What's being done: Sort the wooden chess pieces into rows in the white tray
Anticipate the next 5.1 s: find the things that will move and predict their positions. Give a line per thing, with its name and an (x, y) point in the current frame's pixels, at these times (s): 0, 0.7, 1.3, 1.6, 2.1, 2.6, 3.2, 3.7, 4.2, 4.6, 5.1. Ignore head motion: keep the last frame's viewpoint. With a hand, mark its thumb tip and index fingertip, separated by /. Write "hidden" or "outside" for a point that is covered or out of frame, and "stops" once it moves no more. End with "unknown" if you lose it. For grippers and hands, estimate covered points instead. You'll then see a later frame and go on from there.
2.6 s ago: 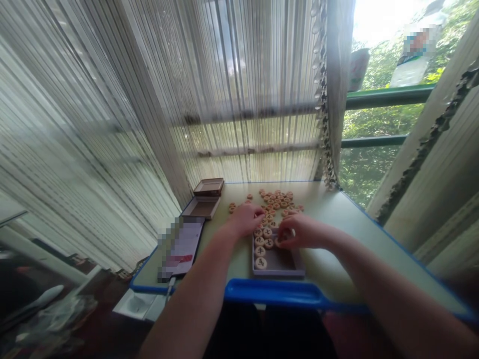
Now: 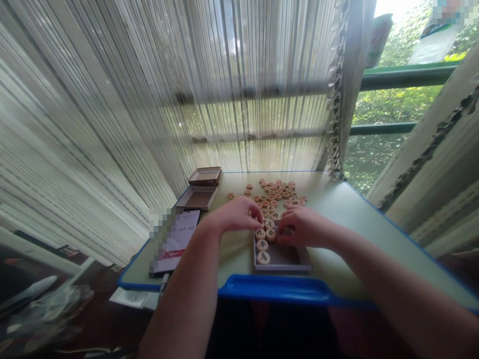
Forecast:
round wooden chess piece: hidden hidden (274, 209) (274, 207) (273, 205) (277, 203) (283, 252) (275, 252) stops
left hand: (261, 227)/(262, 227) (259, 219)/(262, 220) (267, 206)/(269, 206) (271, 206)/(273, 208) (271, 205)/(273, 205) (273, 202)/(276, 202) (263, 234)/(266, 232) (263, 246)/(267, 242) (263, 246)/(266, 242) (242, 223)/(252, 230) (216, 217)/(232, 224)
right hand: (280, 241)/(282, 239) (284, 207)/(279, 205) (276, 208)/(274, 208) (273, 209)/(274, 209) (275, 207)/(275, 206) (279, 205)/(279, 203) (283, 257)/(283, 253) (281, 253)/(275, 249) (282, 256)/(275, 255) stops

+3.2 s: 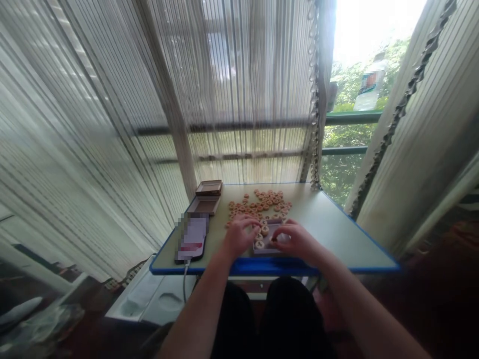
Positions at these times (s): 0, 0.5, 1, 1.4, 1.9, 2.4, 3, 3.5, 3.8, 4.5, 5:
round wooden chess piece: hidden hidden hidden hidden hidden hidden hidden (232, 213) (232, 213) (231, 208) (261, 217)
left hand: (259, 227)/(261, 226) (259, 235)/(262, 233) (259, 235)/(262, 233) (244, 219)/(251, 226) (225, 215)/(236, 222) (219, 214)/(230, 220) (229, 214)/(229, 211) (231, 215)/(231, 216) (231, 216)/(230, 215) (230, 208)/(231, 207) (246, 215)/(250, 213)
right hand: (274, 243)/(273, 241) (272, 240)/(268, 239) (273, 242)/(268, 243) (273, 242)/(268, 245) (272, 241)/(270, 243) (272, 241)/(270, 241) (245, 214)/(239, 215) (235, 216)/(232, 216) (233, 215)/(231, 214) (235, 209)/(232, 208) (261, 218)/(260, 215)

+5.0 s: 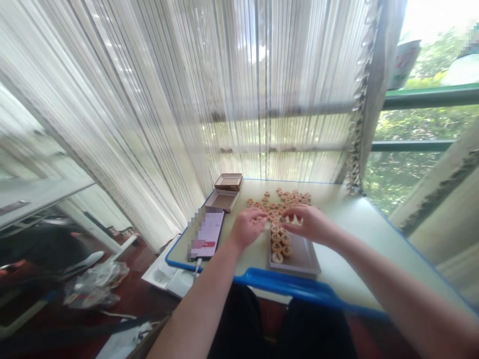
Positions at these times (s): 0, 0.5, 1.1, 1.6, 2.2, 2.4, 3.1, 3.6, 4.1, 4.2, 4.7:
round wooden chess piece: (282, 222) (287, 248) stops
round wooden chess piece: hidden hidden hidden hidden hidden hidden (299, 220) (296, 219) (297, 212) (298, 214) (304, 239)
left hand: (265, 219)/(270, 217) (278, 244)/(285, 244) (282, 248)/(287, 248) (282, 248)/(288, 249) (282, 246)/(288, 247) (281, 245)/(288, 244) (293, 209)/(297, 209) (293, 214)/(296, 215) (296, 216)/(300, 214) (296, 216)/(300, 214) (286, 223)/(294, 216)
right hand: (282, 225)/(282, 221) (290, 255)/(289, 248) (290, 252)/(291, 249) (289, 252)/(291, 249) (288, 251)/(289, 248) (288, 251)/(289, 248) (303, 220)/(299, 218) (298, 220)/(297, 218) (299, 216)/(298, 214) (298, 216)/(297, 214) (305, 240)/(303, 235)

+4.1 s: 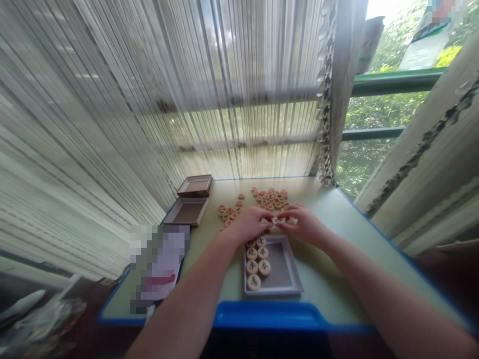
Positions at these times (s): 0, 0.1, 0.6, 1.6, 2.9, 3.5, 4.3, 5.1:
round wooden chess piece: (275, 220) (275, 223) (284, 259) (270, 288) (268, 295) stops
left hand: (273, 225)/(278, 221) (273, 226)/(278, 221) (262, 241)/(271, 231) (246, 272)/(256, 260) (246, 276)/(257, 265) (231, 263)/(243, 256) (215, 235)/(219, 226) (217, 225)/(214, 226)
right hand: (277, 225)/(276, 221) (276, 225)/(275, 221) (285, 260)/(283, 252) (286, 280)/(279, 278) (284, 294)/(276, 288) (288, 293)/(280, 285) unknown

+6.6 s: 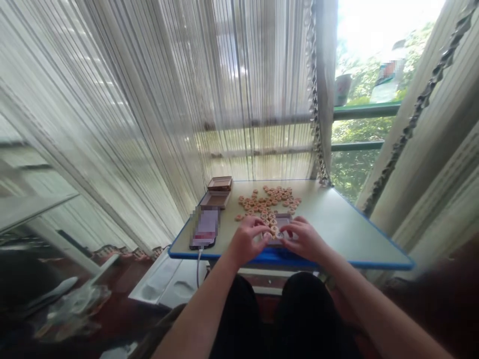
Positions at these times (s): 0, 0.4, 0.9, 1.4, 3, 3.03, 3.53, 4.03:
left hand: (270, 237)/(273, 231) (276, 242)/(280, 239) (277, 242)/(280, 240) (277, 243)/(280, 241) (276, 243)/(267, 211) (275, 237)/(266, 208) (265, 186)/(266, 184) (253, 190)/(253, 188)
right hand: (282, 239)/(281, 235) (280, 239)/(279, 239) (281, 238)/(280, 237) (282, 236)/(281, 237) (288, 229)/(284, 227) (288, 227)/(284, 224) (277, 188)/(275, 185) (262, 192)/(260, 192)

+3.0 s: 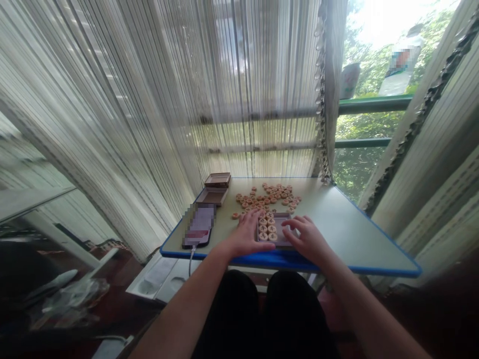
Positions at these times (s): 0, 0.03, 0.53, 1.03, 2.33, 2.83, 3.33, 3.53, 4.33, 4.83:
round wooden chess piece: hidden hidden hidden hidden (255, 196) (264, 190) (275, 193) hidden hidden hidden
left hand: (272, 245)/(264, 210) (271, 239)/(263, 208) (264, 184)/(264, 182) (251, 189)/(251, 187) (254, 197)/(253, 200) (266, 192)/(266, 193) (275, 192)/(275, 191) (254, 193)/(254, 190) (239, 202)/(242, 198) (244, 200)/(243, 198)
right hand: (285, 230)/(282, 228) (286, 228)/(282, 225) (276, 187)/(274, 183) (260, 190)/(258, 190) (258, 196)/(254, 197) (263, 193)/(264, 191) (276, 197)/(275, 193) (280, 199)/(280, 198) (277, 203)/(278, 203) (265, 195)/(262, 197)

